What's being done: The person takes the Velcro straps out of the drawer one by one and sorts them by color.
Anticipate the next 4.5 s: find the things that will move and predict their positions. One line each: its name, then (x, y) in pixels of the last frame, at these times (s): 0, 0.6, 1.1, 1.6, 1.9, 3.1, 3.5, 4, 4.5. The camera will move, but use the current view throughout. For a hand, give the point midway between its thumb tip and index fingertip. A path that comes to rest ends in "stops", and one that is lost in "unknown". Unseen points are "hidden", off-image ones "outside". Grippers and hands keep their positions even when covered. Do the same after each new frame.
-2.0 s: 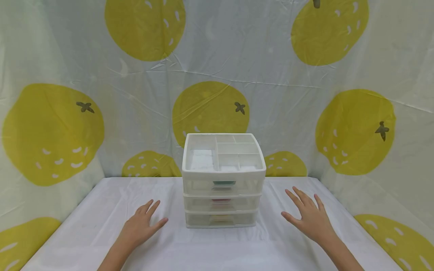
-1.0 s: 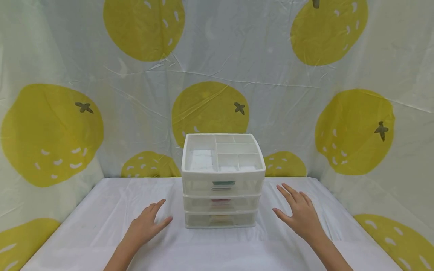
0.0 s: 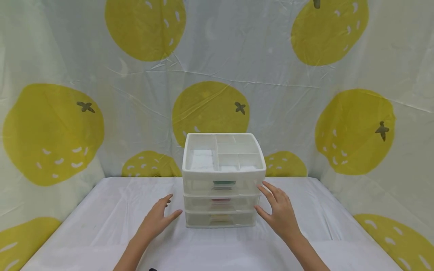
left hand: (180, 204) (186, 203) (190, 203) (195, 204) (196, 203) (197, 198) stops
right hand: (262, 198) (252, 195) (245, 193) (242, 190) (238, 191) (232, 183) (232, 182) (232, 185) (233, 191)

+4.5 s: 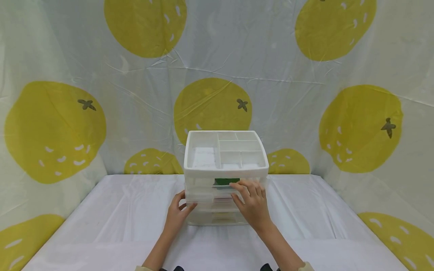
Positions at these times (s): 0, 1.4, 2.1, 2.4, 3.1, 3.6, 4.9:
clear plastic drawer: (226, 190) (228, 200) stops
green Velcro roll: (227, 181) (230, 192) (231, 193) stops
right hand: (236, 190) (241, 208) (242, 210) (241, 210) (239, 213) (238, 213) (232, 192)

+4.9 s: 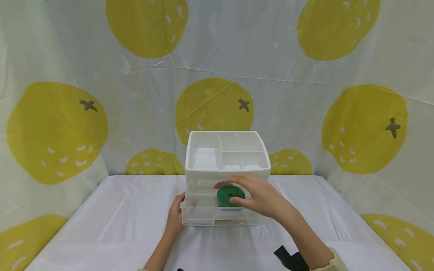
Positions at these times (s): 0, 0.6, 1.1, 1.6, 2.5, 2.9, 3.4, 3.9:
green Velcro roll: (231, 196) (231, 196) (229, 197) (232, 197) (243, 194) (251, 191) (261, 185) (278, 182)
right hand: (233, 193) (227, 199) (229, 202) (231, 202) (242, 196) (250, 193) (262, 188) (279, 184)

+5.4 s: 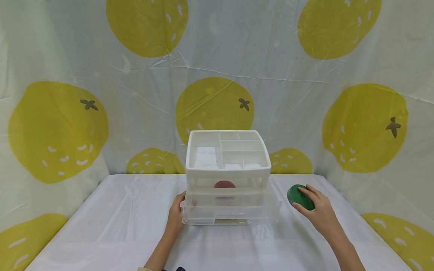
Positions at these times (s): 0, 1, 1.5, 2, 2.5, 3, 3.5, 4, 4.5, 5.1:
green Velcro roll: (301, 197) (308, 207) (309, 214) (307, 217) stops
right hand: (302, 197) (308, 205) (310, 214) (306, 217) (306, 218) (306, 220) (297, 205) (292, 196) (285, 203) (279, 208)

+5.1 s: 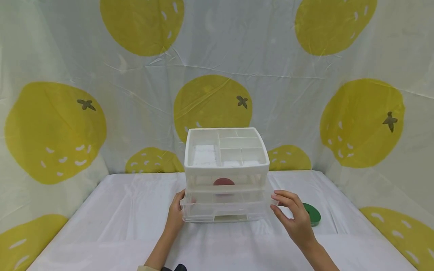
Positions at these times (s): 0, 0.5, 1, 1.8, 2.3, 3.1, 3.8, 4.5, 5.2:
clear plastic drawer: (228, 200) (227, 199) (228, 196) (226, 188) (226, 184) (227, 182) stops
right hand: (278, 204) (278, 203) (275, 198) (269, 187) (267, 183) (268, 178) (263, 181) (240, 195) (231, 198)

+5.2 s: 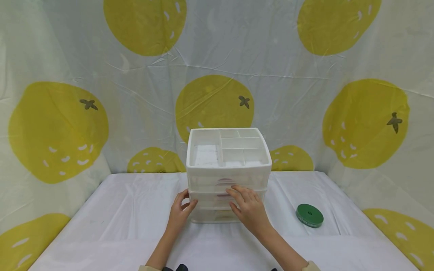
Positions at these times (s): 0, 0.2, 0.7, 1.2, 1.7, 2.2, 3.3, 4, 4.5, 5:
clear plastic drawer: (227, 199) (227, 199) (227, 199) (226, 199) (227, 202) (227, 206) (227, 215) (227, 219) (228, 222) (227, 223)
red Velcro roll: (226, 184) (226, 184) (226, 184) (226, 184) (225, 193) (226, 197) (230, 205) (230, 211) (232, 215) (232, 216)
right hand: (233, 198) (233, 199) (233, 198) (235, 193) (238, 199) (239, 205) (242, 222) (244, 232) (240, 236) (241, 236)

